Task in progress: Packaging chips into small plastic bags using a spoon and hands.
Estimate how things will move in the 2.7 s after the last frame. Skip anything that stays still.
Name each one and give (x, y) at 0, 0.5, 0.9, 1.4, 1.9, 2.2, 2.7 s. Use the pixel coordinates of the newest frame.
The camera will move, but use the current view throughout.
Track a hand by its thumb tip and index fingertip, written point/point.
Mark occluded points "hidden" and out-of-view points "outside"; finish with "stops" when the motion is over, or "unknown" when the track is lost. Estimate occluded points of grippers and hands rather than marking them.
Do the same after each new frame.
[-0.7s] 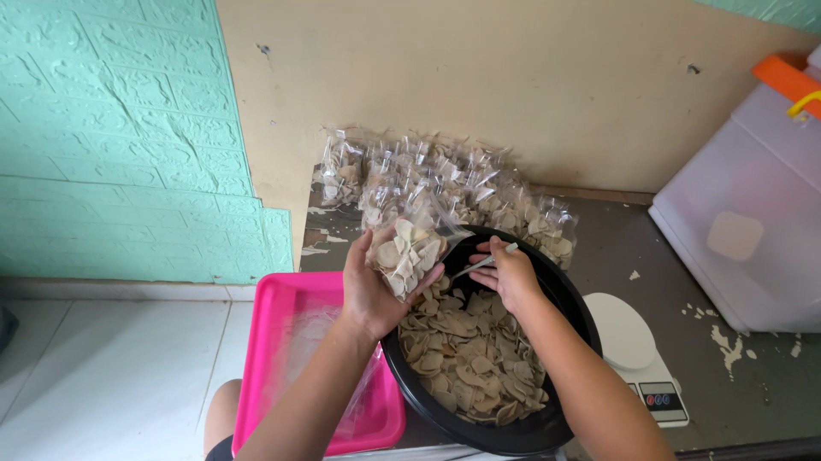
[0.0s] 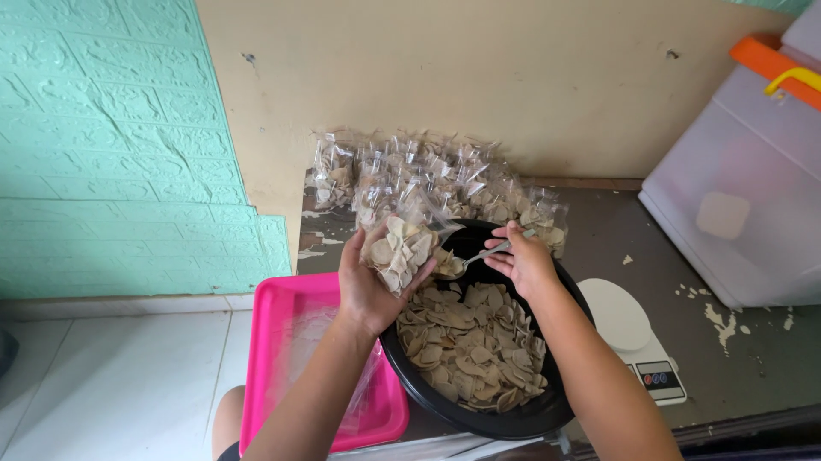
clear plastic bag of chips: (402, 252) (400, 252) (409, 252) (414, 253) (386, 243) (400, 249) (450, 276)
metal spoon: (475, 257) (491, 238) (533, 218) (479, 188) (479, 169) (483, 215) (489, 283)
left hand: (362, 230)/(395, 217) (358, 228)/(389, 219) (369, 231)/(401, 219) (370, 232)/(408, 219) (338, 232)/(395, 215) (354, 235)/(407, 211) (416, 263)/(441, 240)
right hand: (512, 222)/(494, 231) (539, 204)/(516, 212) (587, 180)/(562, 189) (507, 140)/(485, 158) (532, 137)/(505, 141) (502, 213)/(488, 201) (501, 270)/(504, 273)

